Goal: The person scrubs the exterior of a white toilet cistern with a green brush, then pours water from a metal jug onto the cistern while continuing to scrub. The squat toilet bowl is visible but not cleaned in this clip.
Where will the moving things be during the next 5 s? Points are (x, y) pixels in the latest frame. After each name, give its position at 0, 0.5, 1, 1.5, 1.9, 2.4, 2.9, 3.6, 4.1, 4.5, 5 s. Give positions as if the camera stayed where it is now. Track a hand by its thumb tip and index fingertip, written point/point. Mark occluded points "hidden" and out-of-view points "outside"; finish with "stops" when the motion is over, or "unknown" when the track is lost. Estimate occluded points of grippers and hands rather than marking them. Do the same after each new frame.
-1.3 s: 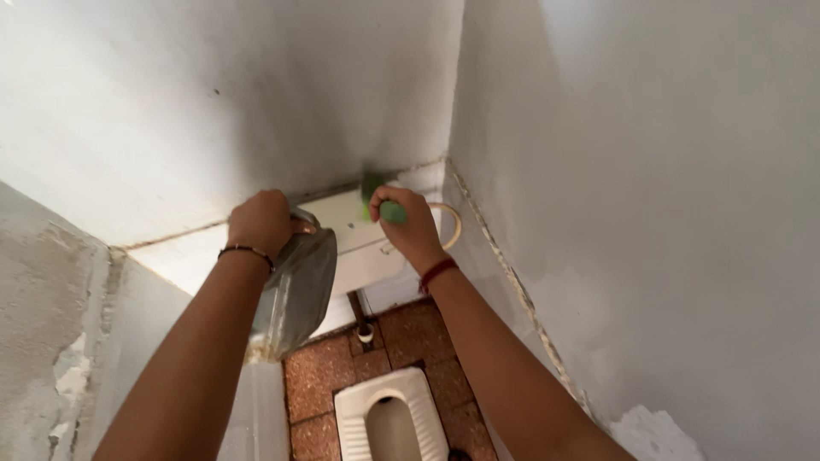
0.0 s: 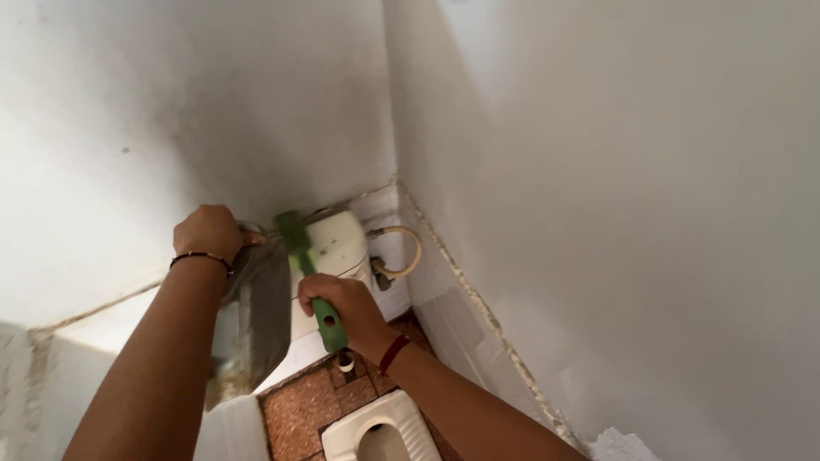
green scrub brush: (311, 279) (266, 328) (270, 319) (303, 295) (352, 275) (375, 254) (370, 263) (381, 244) (377, 237) stops
grey metallic jug: (250, 314) (202, 380) (203, 377) (228, 347) (267, 320) (279, 307) (298, 297) (310, 302) stops
left hand: (260, 240)/(225, 245) (210, 301)/(171, 307) (213, 307)/(173, 312) (240, 284)/(204, 283) (281, 253)/(245, 254) (297, 242)/(263, 234) (317, 236)/(283, 229) (328, 238)/(300, 226) (329, 239)/(298, 229) (322, 236)/(298, 226) (315, 230)/(292, 226)
right hand: (311, 304)/(318, 310) (272, 348)/(275, 352) (280, 329)/(276, 336) (317, 300)/(313, 308) (337, 289)/(339, 303) (372, 271)/(372, 281) (377, 278)/(375, 287) (387, 259)/(375, 263) (382, 256)/(371, 260) (385, 258)/(374, 261) (387, 250)/(379, 255)

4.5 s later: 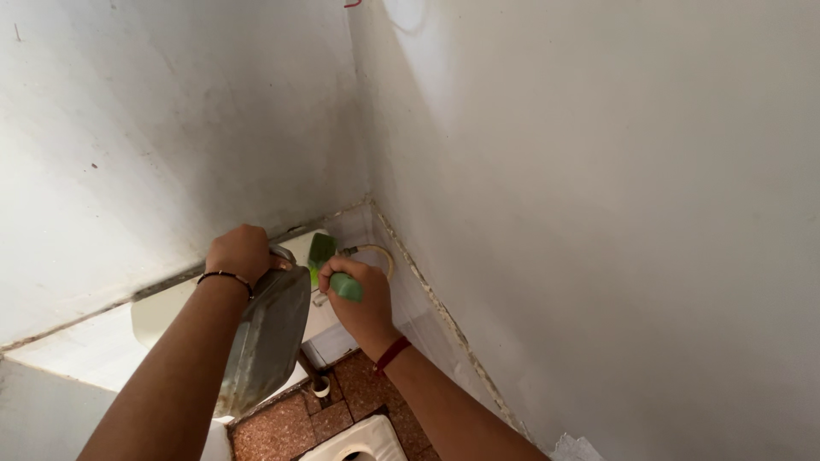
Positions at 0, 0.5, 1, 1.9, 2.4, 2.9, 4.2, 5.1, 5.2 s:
green scrub brush: (332, 266) (333, 262) (327, 258) (333, 285) (278, 311) (250, 336) outside outside outside
grey metallic jug: (269, 332) (265, 333) (266, 323) (229, 347) (189, 364) (124, 452) outside outside outside
left hand: (282, 265)/(258, 255) (274, 260)/(252, 256) (279, 256)/(253, 247) (244, 281)/(221, 273) (210, 303)/(176, 301) (154, 366)/(133, 375) outside outside outside
right hand: (336, 284)/(325, 287) (338, 275)/(329, 281) (330, 269)/(319, 273) (336, 294)/(335, 304) (286, 325)/(284, 333) (262, 346)/(249, 351) outside outside outside

